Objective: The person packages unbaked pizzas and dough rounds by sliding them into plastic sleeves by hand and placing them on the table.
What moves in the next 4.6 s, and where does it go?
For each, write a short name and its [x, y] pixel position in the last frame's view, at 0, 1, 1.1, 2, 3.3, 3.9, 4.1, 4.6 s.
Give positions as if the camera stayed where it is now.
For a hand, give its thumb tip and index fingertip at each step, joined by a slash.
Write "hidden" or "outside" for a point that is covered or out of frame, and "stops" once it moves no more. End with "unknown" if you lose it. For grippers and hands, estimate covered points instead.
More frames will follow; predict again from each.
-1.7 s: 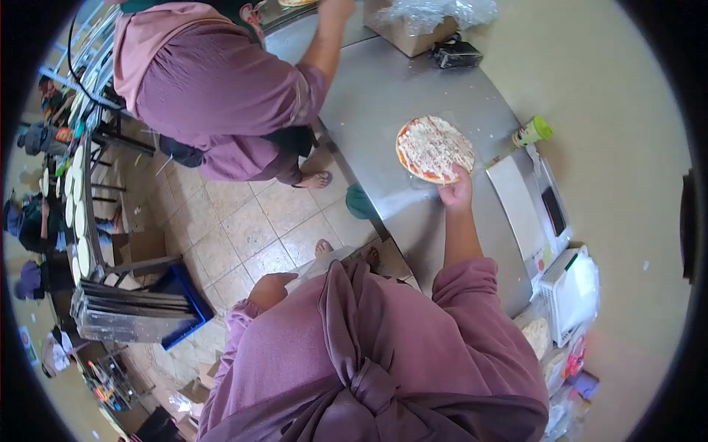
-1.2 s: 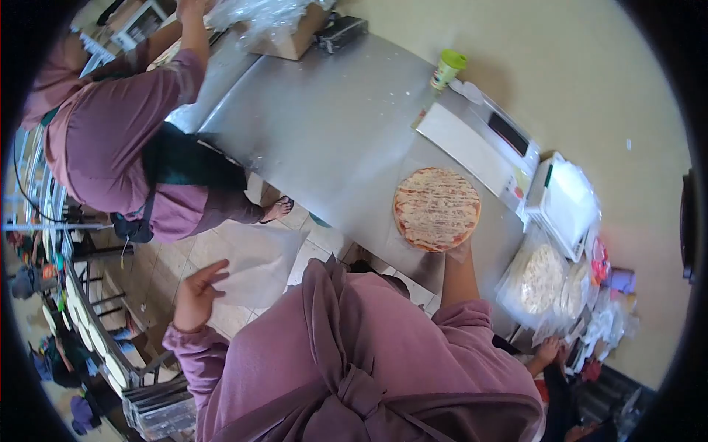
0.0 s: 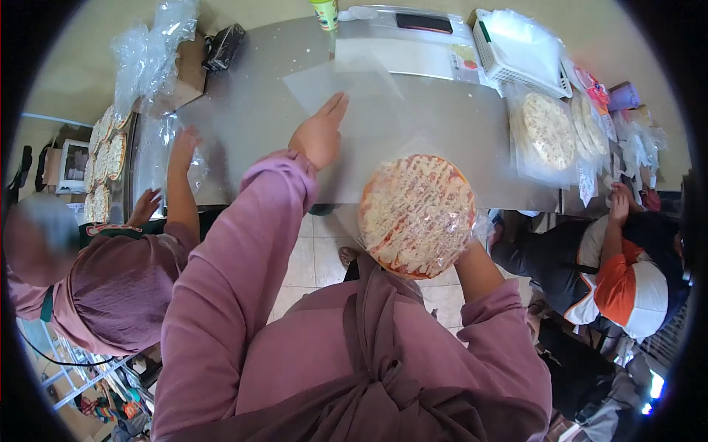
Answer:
unbaked cheese pizza: hidden hidden [393, 183] [383, 175] [476, 129] stops
clear plastic sleeve: [345, 102] [379, 128] [376, 129] [377, 172] [477, 136] stops
clear plastic sleeve: hidden hidden hidden hidden hidden [533, 48] [532, 47] [476, 73]
left hand: [331, 132]/[345, 98] [323, 160]/[325, 153] [323, 162]/[320, 158] [379, 233]/[372, 232] [413, 206]/[409, 203] [377, 172]/[373, 172] [370, 171]/[367, 171] [365, 161]/[359, 139]

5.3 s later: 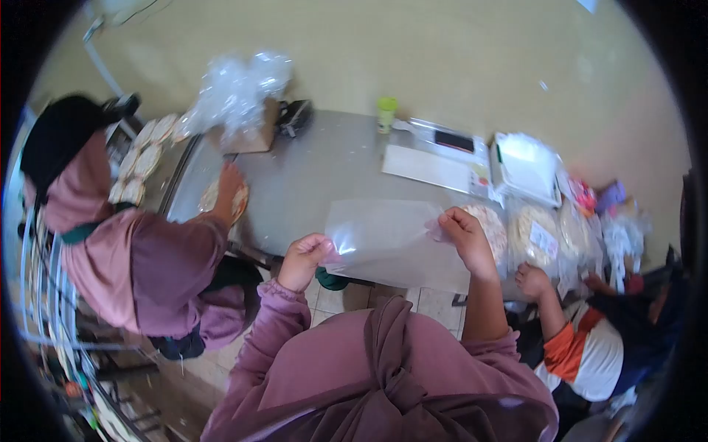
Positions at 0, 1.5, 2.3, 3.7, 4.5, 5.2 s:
unbaked cheese pizza: [223, 201] [223, 201] [326, 211] hidden hidden hidden
clear plastic sleeve: [393, 241] [317, 312] [303, 322] [347, 188] [377, 185] [377, 218]
left hand: [330, 244]/[334, 245] [300, 334]/[305, 316] [281, 354]/[282, 329] [303, 212]/[303, 171] [366, 211]/[379, 189] [356, 244]/[361, 233]
right hand: [443, 223]/[439, 225] [339, 294]/[313, 284] [348, 223]/[348, 226] unknown

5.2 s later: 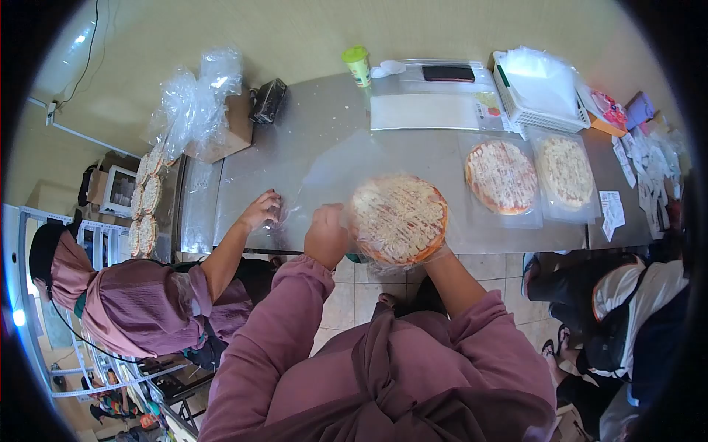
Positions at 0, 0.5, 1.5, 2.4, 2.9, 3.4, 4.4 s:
unbaked cheese pizza: hidden [398, 198] [382, 186] [501, 173] stops
clear plastic sleeve: [360, 188] [379, 191] [380, 187] [501, 180] stops
clear plastic sleeve: hidden hidden hidden hidden [539, 90] [462, 61] [276, 289]
left hand: [340, 224]/[343, 210] [388, 238]/[382, 238] [418, 237]/[416, 233] [474, 220]/[471, 217] [435, 221]/[433, 221] [392, 219]/[384, 196] [265, 304]/[260, 305]

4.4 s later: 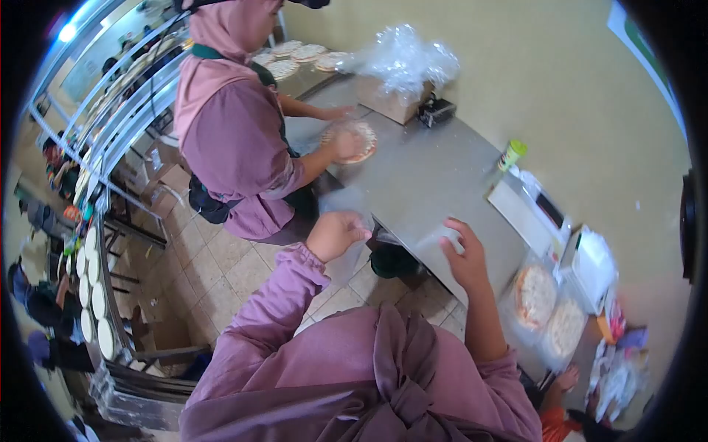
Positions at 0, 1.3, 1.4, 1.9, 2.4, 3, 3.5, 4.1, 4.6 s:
unbaked cheese pizza: [351, 141] [351, 141] [351, 141] [425, 208] [425, 204] [477, 229] hidden hidden [475, 276]
clear plastic sleeve: [393, 234] [391, 276] [388, 276] [367, 271] [363, 258] [355, 223] [445, 205] [465, 234] [466, 244]
left hand: [368, 236]/[359, 233] [354, 279]/[375, 267] [352, 283]/[374, 266] [340, 291]/[354, 265] [332, 282]/[349, 253] [314, 245]/[334, 210] [429, 199]/[453, 177] [457, 233]/[482, 226] [449, 246]/[454, 241]
right hand: [445, 241]/[449, 224] [436, 277]/[429, 258] [442, 270]/[434, 258] [452, 216]/[449, 218] [451, 202]/[447, 195] [513, 234]/[499, 215] unknown

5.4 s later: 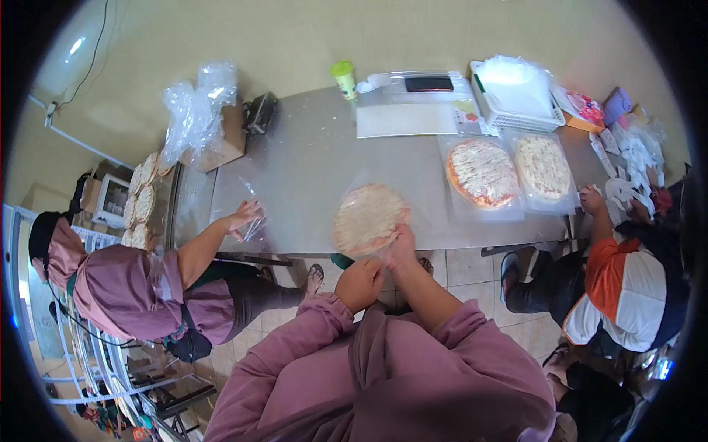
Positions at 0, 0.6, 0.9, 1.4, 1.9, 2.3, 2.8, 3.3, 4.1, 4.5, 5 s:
unbaked cheese pizza: [372, 220] [468, 167] [484, 176] [484, 167] stops
clear plastic sleeve: [371, 219] [465, 175] [481, 185] [484, 173] stops
clear plastic sleeve: hidden hidden hidden hidden [518, 89] [458, 91] [395, 178] [321, 239] [325, 291] [326, 289] [330, 298]
left hand: [379, 274]/[374, 273] [444, 217]/[439, 214] [462, 216]/[460, 213] [463, 211]/[462, 207] [464, 218]/[460, 209] [424, 191]/[423, 176] [351, 211]/[361, 207] [313, 256]/[300, 260] [306, 309]/[305, 298] [300, 317]/[302, 292] [306, 325]/[310, 301]
right hand: [398, 218]/[381, 207] [499, 181]/[489, 161] [518, 197]/[506, 188] [532, 137]/[533, 139] [509, 107]/[513, 109] [479, 101]/[482, 105] [460, 127]/[443, 131] [328, 217]/[317, 203] [340, 271]/[317, 256] [359, 274]/[343, 256] [363, 239]/[364, 232]

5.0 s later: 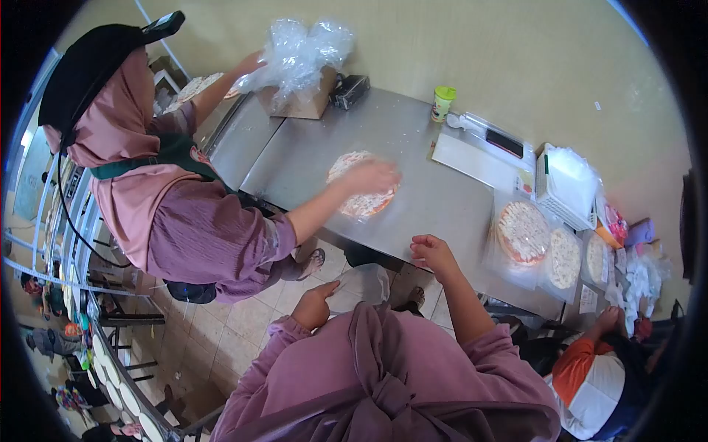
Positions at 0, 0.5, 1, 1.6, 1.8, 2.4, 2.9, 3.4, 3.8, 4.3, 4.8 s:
unbaked cheese pizza: [362, 185] [362, 183] [357, 175] [440, 208] [449, 198] [458, 214] [451, 216] [444, 217] [439, 219] [430, 220] [482, 212]
clear plastic sleeve: [358, 287] [345, 287] [326, 292] [332, 251] [322, 204] [404, 164] [417, 182] [414, 194] [417, 203] [416, 218] [464, 211]
left hand: [324, 303]/[339, 282] [313, 312]/[323, 286] [299, 324]/[304, 296] [273, 298]/[286, 257] [265, 252]/[276, 202] [376, 173]/[395, 147] [385, 195]/[412, 179] [379, 209]/[389, 200] [397, 234]/[395, 233] [410, 264]/[407, 262] [449, 275]/[446, 272]
right hand: [412, 248]/[412, 242] [382, 192]/[382, 195] [370, 175]/[369, 172] [471, 205]/[450, 197] [472, 192]/[450, 181] [480, 206]/[461, 195] unknown

